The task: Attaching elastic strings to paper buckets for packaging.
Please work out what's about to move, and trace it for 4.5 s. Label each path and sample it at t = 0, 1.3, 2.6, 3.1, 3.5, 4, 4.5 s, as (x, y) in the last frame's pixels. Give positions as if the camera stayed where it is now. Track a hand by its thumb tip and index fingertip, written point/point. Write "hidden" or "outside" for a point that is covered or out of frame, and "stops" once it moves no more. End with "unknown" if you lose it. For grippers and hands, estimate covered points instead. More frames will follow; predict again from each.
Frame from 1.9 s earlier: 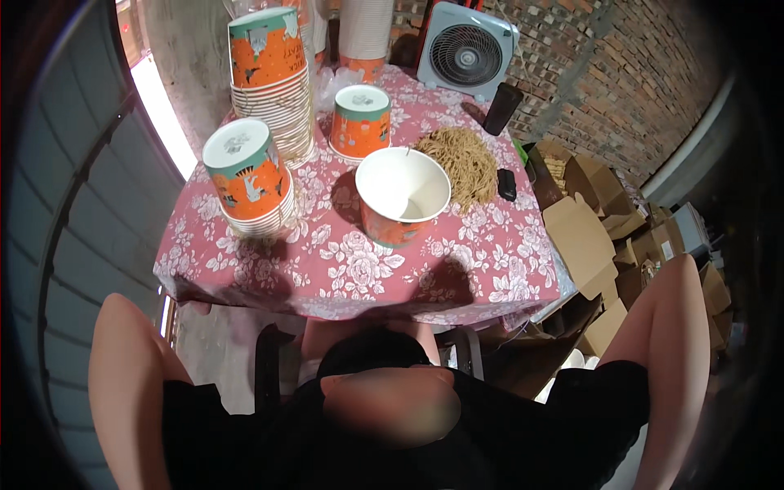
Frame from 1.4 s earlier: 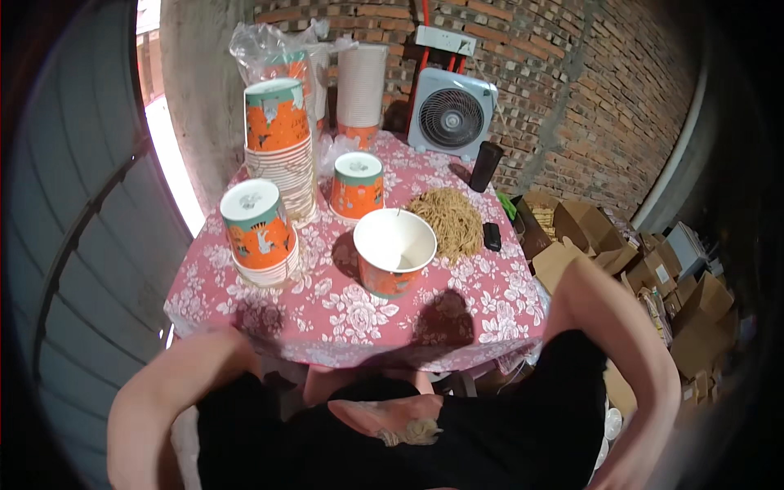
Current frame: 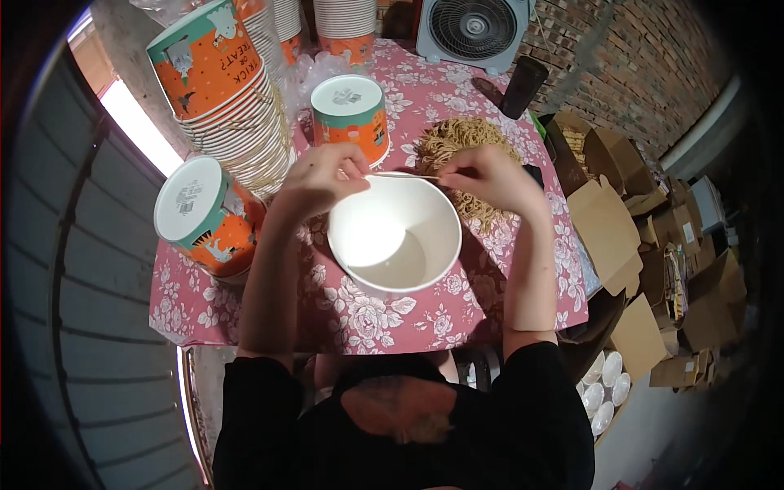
orange Halloween paper bucket: (394, 230) (392, 260) (337, 219) (337, 219) (337, 219) (337, 219) (347, 211)
tan elastic string: (402, 176) (367, 198) (442, 204) (427, 183) (409, 201) (416, 211) (438, 217)
left hand: (364, 191)/(360, 180) outside (440, 237)/(458, 224) (385, 192)/(399, 180) (392, 194)/(385, 169) (391, 198)/(385, 175) (365, 275)/(391, 238)
right hand: (445, 182)/(446, 178) (403, 224)/(382, 206) (472, 171)/(454, 155) (467, 155)/(457, 141) (404, 209)/(397, 178) (406, 218)/(401, 205) (430, 220)/(424, 210)

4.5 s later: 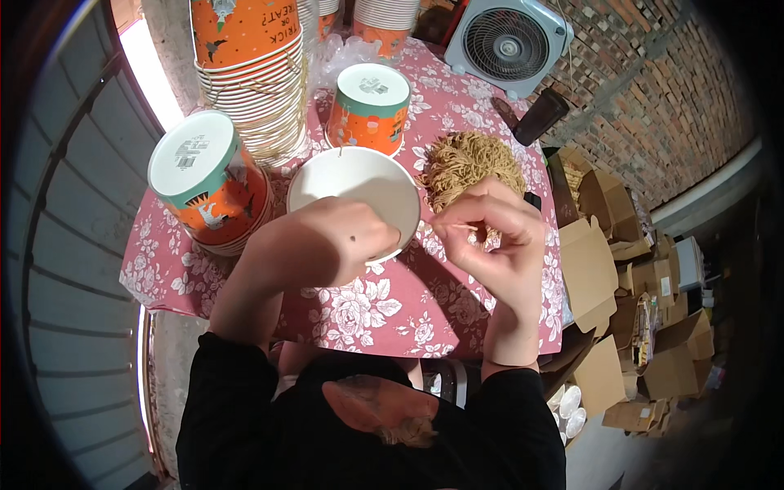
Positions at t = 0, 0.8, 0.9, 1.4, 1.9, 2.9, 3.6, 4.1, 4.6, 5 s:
orange Halloween paper bucket: (354, 202) (357, 226) (357, 226) (357, 223) (347, 220) (342, 196) (341, 189) (359, 193) (382, 202) (395, 205)
tan elastic string: (458, 227) (401, 199) (401, 199) (401, 197) (394, 201) (407, 212) hidden hidden hidden hidden
left hand: (360, 270)/(394, 238) (369, 203)/(383, 185) (370, 203)/(384, 185) (378, 185)/(386, 181) (376, 200)/(386, 187) (382, 203)/(387, 194) (380, 183)/(382, 163) (304, 108)/(292, 100) (289, 103)/(260, 124) (287, 88)/(260, 120)
right hand: (443, 227)/(440, 217) (409, 206)/(418, 201) (409, 205)/(417, 199) (406, 205)/(414, 199) (395, 211)/(402, 203) (419, 215)/(413, 204) (392, 198)/(398, 192) (417, 203)/(414, 194) (446, 218)/(441, 208) (456, 216)/(453, 203)

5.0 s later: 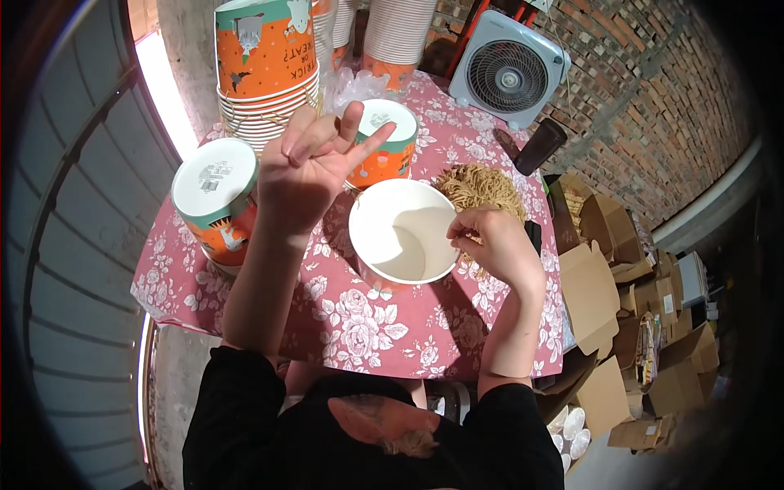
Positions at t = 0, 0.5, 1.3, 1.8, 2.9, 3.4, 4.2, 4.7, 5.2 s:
orange Halloween paper bucket: (403, 234) (409, 232) (370, 261) (375, 262) (374, 265) (392, 319) (384, 350) (391, 368) (383, 377)
tan elastic string: hidden hidden (408, 227) (425, 213) (420, 221) (429, 283) (398, 276) (400, 301) (346, 372)
left hand: (309, 123)/(283, 152) (303, 126)/(272, 153) (386, 187)/(405, 166) (413, 213)/(416, 202) (408, 239)/(405, 213) (427, 299)/(431, 257) (406, 284)/(402, 274) (408, 309)/(404, 302) (410, 302)/(404, 297)
right hand: (460, 244)/(457, 232) (465, 232)/(462, 221) (423, 232)/(420, 224) (432, 231)/(430, 224) (429, 240)/(426, 233) (445, 290)/(441, 284) (421, 278)/(437, 259) (431, 297)/(450, 284) (423, 315)/(426, 308)

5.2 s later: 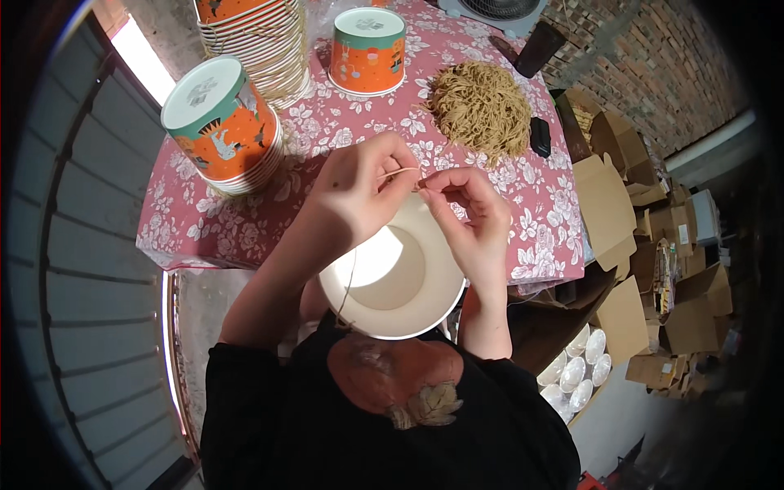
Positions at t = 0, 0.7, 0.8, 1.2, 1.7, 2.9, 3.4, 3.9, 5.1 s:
orange Halloween paper bucket: (392, 266) (391, 264) (396, 266) (397, 276) (396, 269) (393, 271) (393, 278) (398, 291) (388, 294)
tan elastic string: (352, 263) (349, 265) (347, 266) (350, 285) (353, 258) (347, 264) (350, 266) (355, 274) (352, 295)
left hand: (413, 176)/(407, 172) (405, 191)/(398, 171) (403, 192)/(398, 173) (399, 210)/(398, 201) (406, 193)/(412, 185) (412, 199)/(403, 189) (408, 205)/(402, 201) (400, 206)/(401, 207) (401, 219)/(399, 213)
right hand: (429, 192)/(432, 184) (421, 184)/(429, 172) (427, 194)/(431, 181) (431, 217)/(431, 208) (427, 216)/(431, 205) (428, 199)/(434, 190) (425, 201)/(437, 190) (415, 236)/(421, 213) (416, 232)/(421, 223)

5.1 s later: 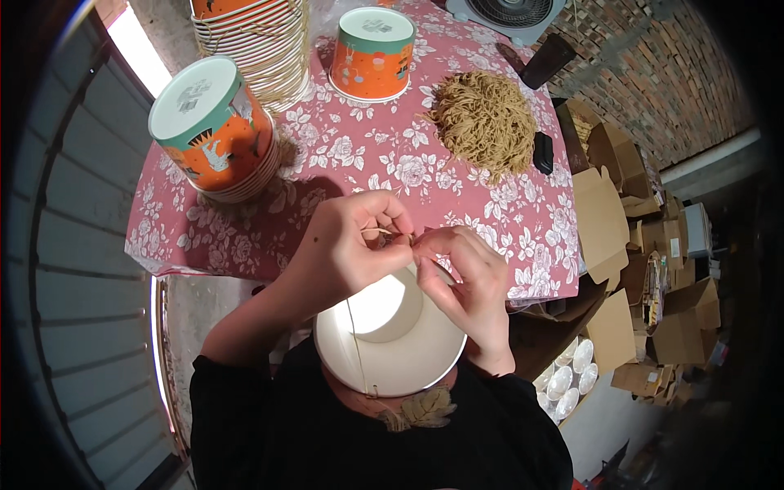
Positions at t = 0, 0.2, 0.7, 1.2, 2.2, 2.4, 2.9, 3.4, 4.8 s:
left hand: (405, 248)/(403, 240) (401, 254)/(400, 243) (404, 247)/(403, 240) (404, 251)/(402, 244) (398, 273)/(402, 256) (405, 264)/(399, 248) (400, 262)/(391, 252) (396, 266)/(389, 256) (368, 289)/(365, 277)
right hand: (419, 260)/(426, 253) (416, 260)/(425, 253) (424, 245)/(431, 237) (421, 252)/(422, 242) (418, 248)/(416, 240) (414, 254)/(415, 250) (412, 254)/(415, 253) (411, 264)/(415, 254) (419, 280)/(426, 276)

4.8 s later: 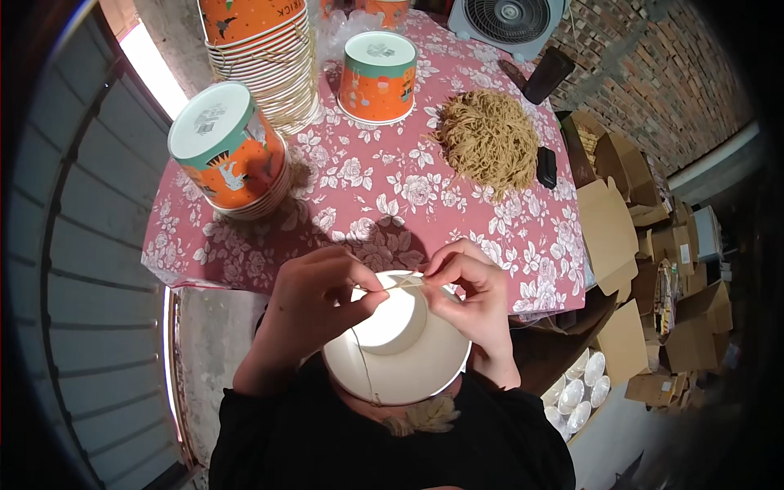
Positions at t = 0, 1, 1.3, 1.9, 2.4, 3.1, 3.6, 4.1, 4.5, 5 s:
orange Halloween paper bucket: (396, 338) (181, 137) (180, 103) (204, 115) (228, 143) stops
orange Halloween paper bucket: (377, 77) (377, 77) (377, 77) (378, 84) (409, 172) (498, 140) (380, 98) stops
orange Halloween paper bucket: hidden hidden hidden hidden hidden (341, 229) (342, 230) (363, 218) stops
tan elastic string: hidden hidden hidden hidden hidden hidden hidden hidden (407, 342) (399, 371)
left hand: (374, 302)/(371, 291) (209, 213)/(129, 163) (203, 186)/(126, 134) (220, 179)/(153, 124) (364, 239)/(363, 219) (280, 279)/(281, 271) (344, 304)/(355, 293) (372, 292)/(369, 267) (409, 344)/(407, 329) (389, 363)/(387, 366)
right hand: (424, 295)/(429, 290) (452, 272)/(446, 267) (390, 96)/(442, 52) (370, 100)/(413, 66) (448, 203)/(466, 177) (569, 172)/(527, 147) (404, 137)/(376, 149) (459, 189)/(457, 181) (418, 335)/(419, 329) (401, 374)/(400, 370)

